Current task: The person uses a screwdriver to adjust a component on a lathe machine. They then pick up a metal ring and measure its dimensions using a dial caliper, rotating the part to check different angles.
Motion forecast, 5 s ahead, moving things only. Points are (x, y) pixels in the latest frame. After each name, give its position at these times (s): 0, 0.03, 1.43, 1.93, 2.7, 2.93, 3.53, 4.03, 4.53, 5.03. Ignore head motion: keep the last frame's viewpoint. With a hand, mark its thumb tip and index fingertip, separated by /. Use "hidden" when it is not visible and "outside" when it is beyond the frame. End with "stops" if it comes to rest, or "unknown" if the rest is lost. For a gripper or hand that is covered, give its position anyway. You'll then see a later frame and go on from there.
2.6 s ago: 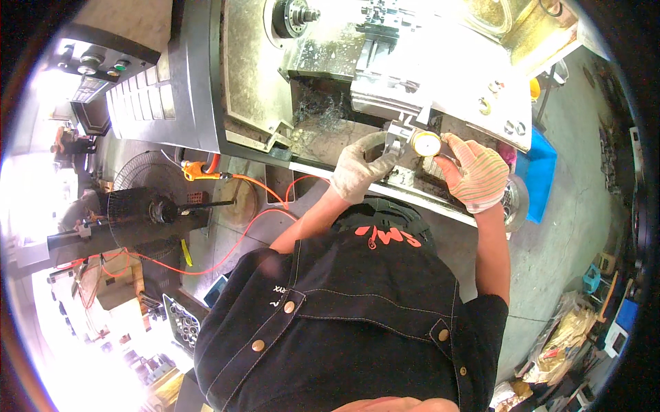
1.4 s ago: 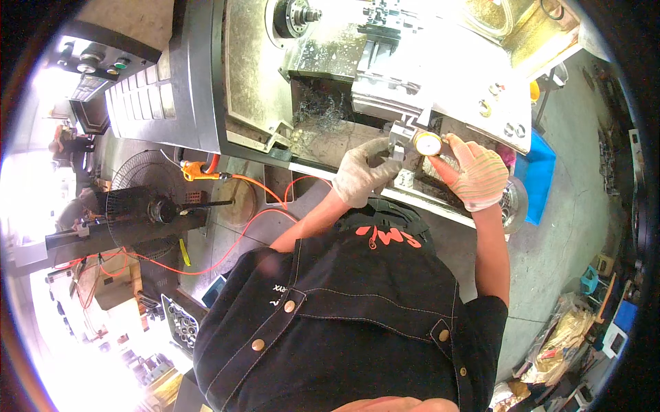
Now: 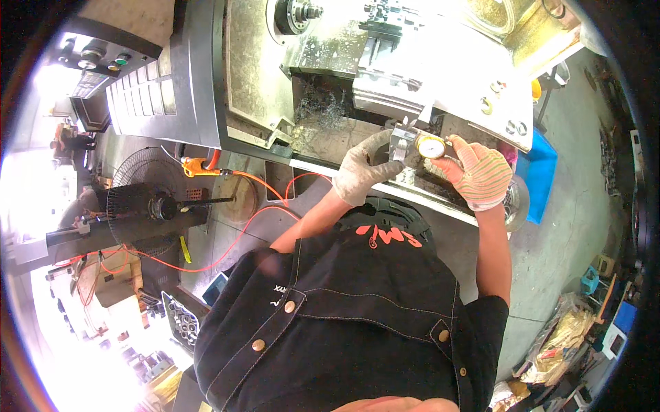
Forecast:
right hand: (439, 162)/(454, 138) (439, 162)/(454, 139) (443, 153)/(457, 131) (441, 155)/(458, 133) (441, 156)/(459, 136) (438, 157)/(458, 135) (438, 155)/(458, 133) (438, 153)/(453, 124) stops

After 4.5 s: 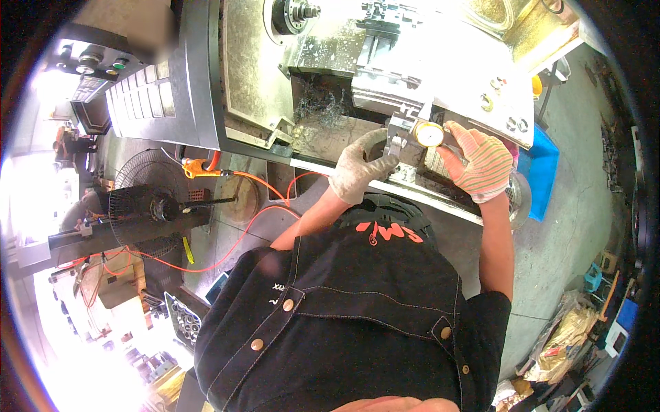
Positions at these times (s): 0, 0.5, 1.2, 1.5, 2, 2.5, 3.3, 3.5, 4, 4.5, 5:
left hand: (396, 161)/(393, 137) (396, 161)/(393, 136) (397, 159)/(394, 135) (396, 161)/(394, 135) (399, 163)/(396, 134) (398, 168)/(396, 136) (397, 166)/(395, 133) (397, 168)/(395, 130) (397, 167)/(396, 133) (392, 174)/(397, 136) (391, 169)/(388, 133)

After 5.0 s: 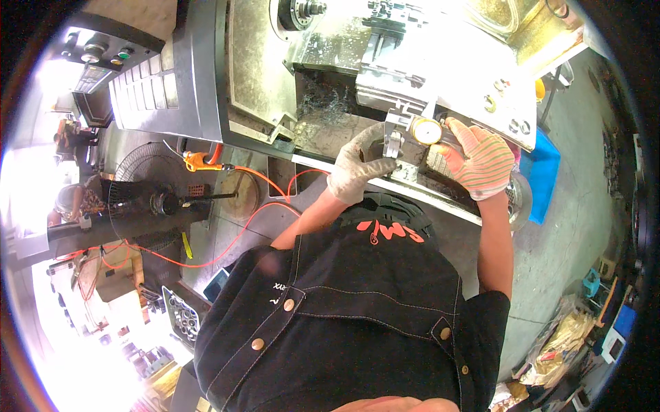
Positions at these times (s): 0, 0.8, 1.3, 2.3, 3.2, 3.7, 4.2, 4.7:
dial caliper: (427, 131) (429, 130) (426, 126) (432, 123) (438, 129) stops
right hand: (439, 148)/(453, 121) (443, 146)/(455, 121) (441, 143)/(452, 116) (452, 139)/(458, 112) (447, 147)/(461, 123) (451, 151)/(467, 130) (444, 151)/(462, 130) (444, 150)/(461, 130)

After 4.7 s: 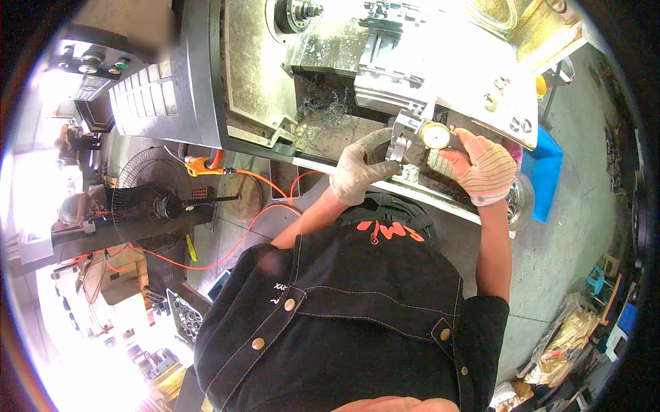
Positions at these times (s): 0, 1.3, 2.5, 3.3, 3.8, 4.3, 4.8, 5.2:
machined metal ring: (397, 149) (392, 147) (388, 139) (389, 138) (390, 142) (389, 145) stops
left hand: (398, 171)/(397, 135) (394, 162)/(395, 134) (393, 143)/(392, 135) (394, 152)/(392, 128) (396, 155)/(392, 131) (396, 151)/(391, 139) (395, 154)/(389, 139) (391, 168)/(388, 141)
right hand: (443, 152)/(460, 131) (438, 152)/(458, 132) (438, 146)/(453, 122) stops

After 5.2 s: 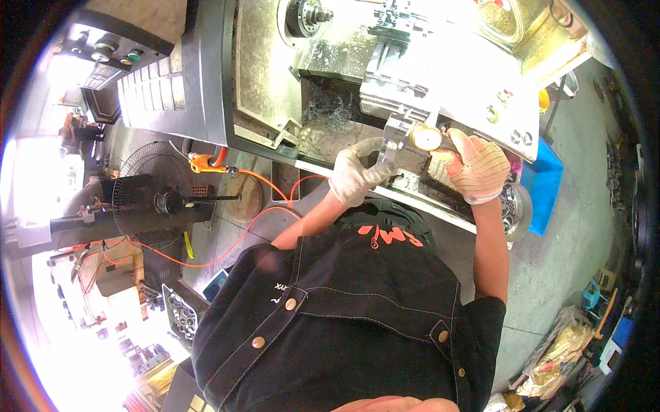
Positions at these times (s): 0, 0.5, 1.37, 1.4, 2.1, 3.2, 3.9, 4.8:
dial caliper: (426, 138) (426, 141) (423, 141) (423, 141) (423, 144) (440, 140) (406, 144) (387, 157)
machined metal ring: (389, 153) (387, 156) (389, 153) (389, 153) (391, 149) (353, 151) (356, 151) (357, 145)
left hand: (392, 174)/(390, 148) (396, 171)/(392, 140) (396, 166)/(395, 142) (395, 168)/(394, 141) (399, 156)/(396, 147) (342, 138)/(368, 143) (324, 140)/(360, 141) (336, 134)/(357, 136)
right hand: (442, 155)/(452, 131) (440, 156)/(451, 133) (437, 156)/(451, 135) (437, 157)/(450, 136) (437, 159)/(450, 139) (437, 157)/(445, 155) (398, 159)/(416, 163) (388, 167)/(407, 160)

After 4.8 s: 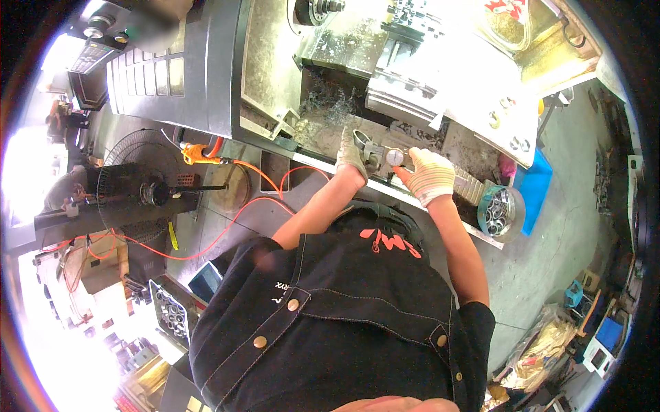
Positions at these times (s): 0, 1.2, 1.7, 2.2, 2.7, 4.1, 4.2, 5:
dial caliper: (395, 157) (439, 139) (434, 139) (441, 144) (455, 148) (438, 151) (437, 152) (451, 157)
machined metal ring: (362, 141) (387, 135) (404, 145) (405, 146) (405, 148) (395, 146) (394, 146) (407, 154)
left hand: (341, 128)/(362, 132) (360, 120)/(393, 129) (400, 157)/(404, 123) (398, 155)/(407, 128) (402, 158)/(407, 128) (387, 147)/(398, 128) (387, 148)/(397, 129) (406, 160)/(410, 138)
right hand: (396, 167)/(414, 161) (435, 155)/(448, 155) (429, 158)/(438, 164) (436, 161)/(445, 162) (443, 160)/(460, 155) (435, 167)/(448, 158) (434, 168)/(447, 159) (444, 168)/(455, 166)

